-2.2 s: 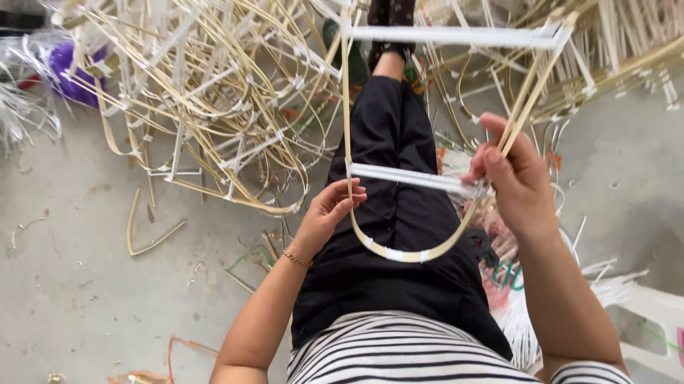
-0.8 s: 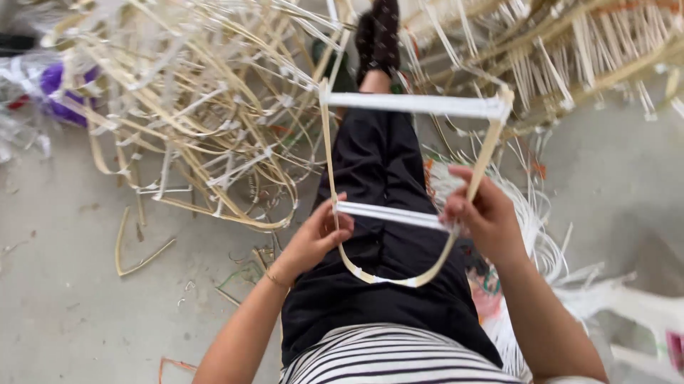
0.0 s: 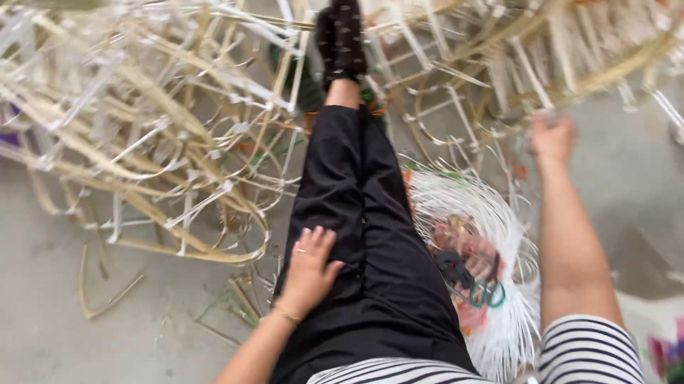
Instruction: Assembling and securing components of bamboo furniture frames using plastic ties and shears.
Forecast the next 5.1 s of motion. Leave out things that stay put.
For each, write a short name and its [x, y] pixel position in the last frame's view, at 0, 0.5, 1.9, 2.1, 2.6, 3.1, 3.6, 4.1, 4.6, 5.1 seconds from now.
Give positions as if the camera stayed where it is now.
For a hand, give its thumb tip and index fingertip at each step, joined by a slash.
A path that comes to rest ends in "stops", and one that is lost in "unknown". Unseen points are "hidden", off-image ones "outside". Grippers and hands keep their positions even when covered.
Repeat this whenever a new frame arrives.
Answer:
U-shaped bamboo frame with white crossbars: hidden [513, 115] [362, 244] [362, 243] [367, 245] [436, 278] [387, 215] [326, 249] [336, 239] [331, 234]
left hand: [332, 261]/[318, 227] [333, 252]/[327, 230] [295, 278]/[294, 254] [297, 279]/[296, 255] [300, 280]/[296, 255] [300, 275]/[295, 260] [298, 226]/[290, 193] [360, 258]/[365, 243] [389, 217]/[368, 229] [379, 205]/[359, 219]
right hand: [527, 118]/[540, 121] [517, 148]/[524, 145] [407, 292]/[426, 241] [407, 293]/[424, 244] [410, 283]/[445, 248] [442, 249]/[436, 217] [374, 287]/[419, 225] [361, 299]/[367, 276] [385, 277]/[387, 253] [375, 264]/[377, 245]

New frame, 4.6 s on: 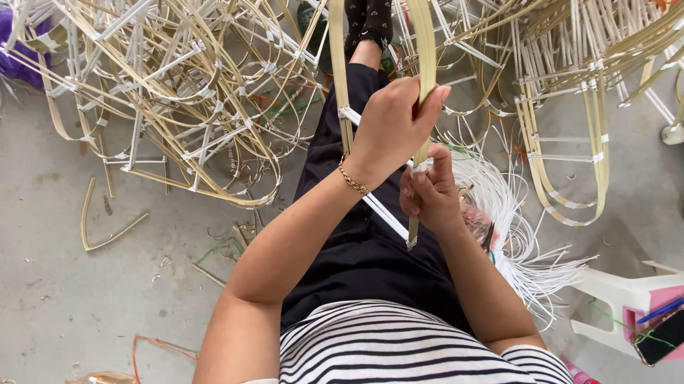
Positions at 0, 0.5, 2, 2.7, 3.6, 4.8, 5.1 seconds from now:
U-shaped bamboo frame with white crossbars: [385, 128] [378, 129] [406, 89] [398, 96] [336, 257] [372, 203] [391, 206]
left hand: [447, 92]/[421, 111] [435, 86]/[411, 107] [327, 108]/[348, 100] [323, 116]/[343, 113] [375, 148]/[370, 157] [338, 175]/[337, 132] [349, 230]/[347, 188]
right hand: [421, 175]/[425, 155] [411, 168]/[413, 152] [451, 154]/[446, 131] [449, 164]/[443, 136] [414, 156]/[441, 92] [457, 145]/[487, 113] [465, 151]/[498, 133]

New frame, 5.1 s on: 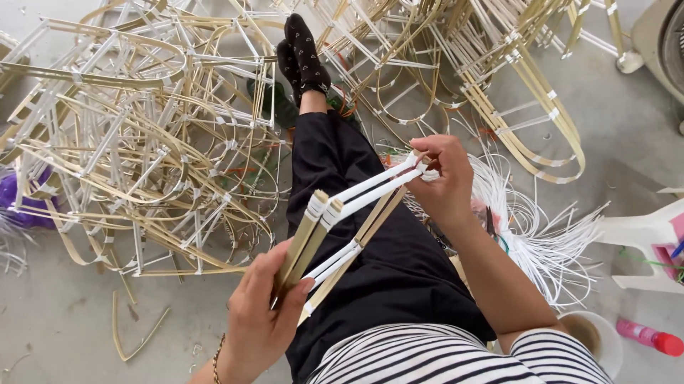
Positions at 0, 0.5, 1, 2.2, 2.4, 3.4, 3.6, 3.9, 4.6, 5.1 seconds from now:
U-shaped bamboo frame with white crossbars: [342, 240] [346, 243] [349, 242] [318, 148] [231, 130] hidden hidden hidden hidden hidden
U-shaped bamboo frame with white crossbars: hidden hidden hidden hidden hidden [402, 84] [384, 103] [344, 170] [327, 185] [331, 188]
left hand: [305, 276]/[288, 241] [306, 282]/[288, 251] [318, 300]/[300, 265] [274, 197]/[268, 172] [194, 174]/[196, 157] [339, 217]/[322, 196] [331, 205]/[323, 194] [286, 193]/[312, 187] [270, 234]/[289, 232] [284, 236]/[290, 221]
right hand: [399, 166]/[417, 142] [410, 182]/[433, 159] [419, 182]/[431, 162] [382, 200]/[373, 188] [371, 197]/[362, 172] [398, 138]/[406, 130] [387, 161]/[398, 163] [348, 269]/[349, 257] [393, 192]/[371, 191] [392, 202]/[372, 202]

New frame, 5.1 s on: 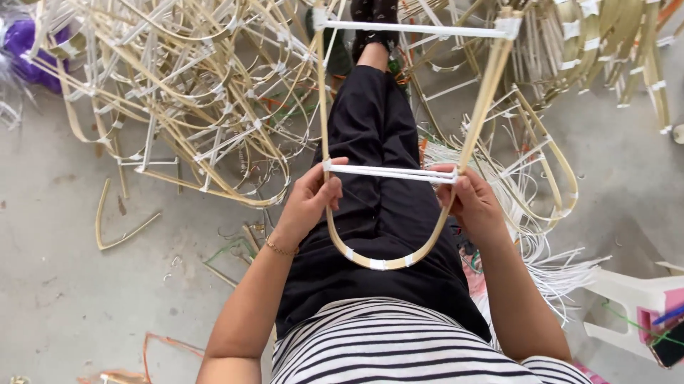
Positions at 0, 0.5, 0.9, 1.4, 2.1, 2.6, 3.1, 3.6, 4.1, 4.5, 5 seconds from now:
U-shaped bamboo frame with white crossbars: [398, 144] [380, 156] [360, 184] [359, 182] [359, 182] [368, 162] [373, 184] [371, 186] [379, 126] [463, 135] [416, 172]
left hand: [332, 175]/[339, 163] [372, 195]/[372, 200] [363, 230]/[356, 230] [362, 229]/[352, 230] [365, 225]/[356, 225] [350, 127]/[349, 124] [364, 229]/[353, 229] [362, 228]/[353, 227] [374, 184]/[364, 187] [449, 205]/[440, 174] [360, 98]/[358, 66]
right hand: [459, 178]/[430, 173] [488, 189]/[493, 176] [382, 228]/[379, 222] [372, 230]/[371, 223] [371, 231]/[375, 226] [387, 224]/[387, 206] [383, 235]/[381, 215] [369, 230]/[376, 227] [412, 198]/[414, 177] [535, 134]/[525, 110] [479, 172]/[462, 155]

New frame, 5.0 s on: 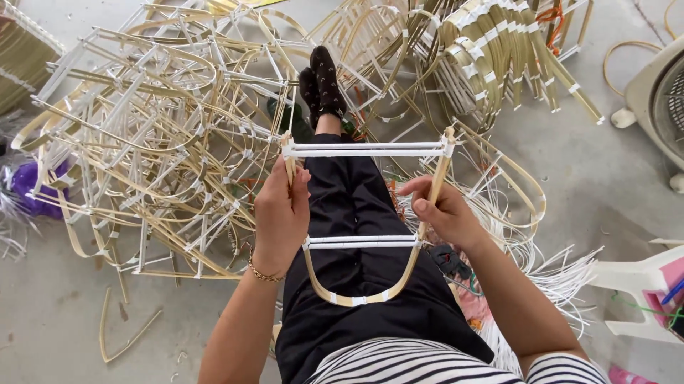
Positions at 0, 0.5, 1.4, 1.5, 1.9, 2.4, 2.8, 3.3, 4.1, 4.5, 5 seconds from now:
U-shaped bamboo frame with white crossbars: [363, 219] [356, 223] [231, 242] [263, 279] [269, 314] [265, 332] [270, 336] outside [295, 361] [288, 362] [292, 372]
red-handled pruning shears: hidden hidden [448, 271] [448, 271] [436, 258] [458, 251] [400, 247] [388, 243] [411, 224] [391, 245] [372, 264]
left hand: [299, 172]/[292, 150] [279, 176]/[288, 162] [257, 166]/[273, 183] [283, 201]/[288, 218] [297, 230]/[305, 246] [281, 236]/[290, 251] [288, 241]/[299, 249] [337, 274]/[346, 287] [319, 254]/[326, 267] [327, 252]/[339, 246] [333, 259]/[345, 255]
right hand: [417, 205]/[402, 194] [397, 213]/[393, 207] [463, 236]/[471, 223] [465, 260]/[475, 248] [439, 267]/[447, 264] [483, 257]/[482, 249] [436, 242]/[431, 232] [415, 277]/[416, 232] [436, 262]/[416, 248] [412, 294]/[390, 273] [404, 305]/[375, 256]

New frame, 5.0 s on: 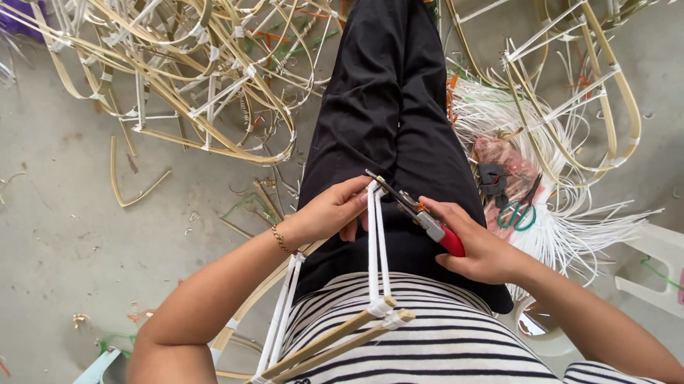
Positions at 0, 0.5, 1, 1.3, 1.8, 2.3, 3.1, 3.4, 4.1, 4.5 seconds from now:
U-shaped bamboo frame with white crossbars: [305, 304] [310, 292] [304, 296] [324, 301] [314, 300] [300, 233] [312, 300] [319, 305] [322, 306] [310, 293]
red-handled pruning shears: [420, 217] [412, 211] [412, 218] [441, 236] [424, 233] [469, 178] [473, 199] [449, 232] [448, 239] [424, 224]
left hand: [370, 193]/[383, 187] [370, 191]/[384, 189] [368, 192]/[383, 188] [394, 209]/[408, 209] [382, 213]/[395, 211] [277, 103]/[285, 76] [396, 201]/[388, 217] [387, 195]/[388, 216] [395, 210]/[388, 233] [375, 201]/[370, 224]
right hand: [440, 262]/[420, 199] [421, 243]/[415, 203] [424, 244]/[418, 209] [444, 276]/[437, 234] [429, 258]/[426, 228] [435, 216]/[425, 189] [462, 250]/[449, 199] [450, 271]/[443, 206] [450, 278]/[441, 216] [431, 254]/[421, 218]

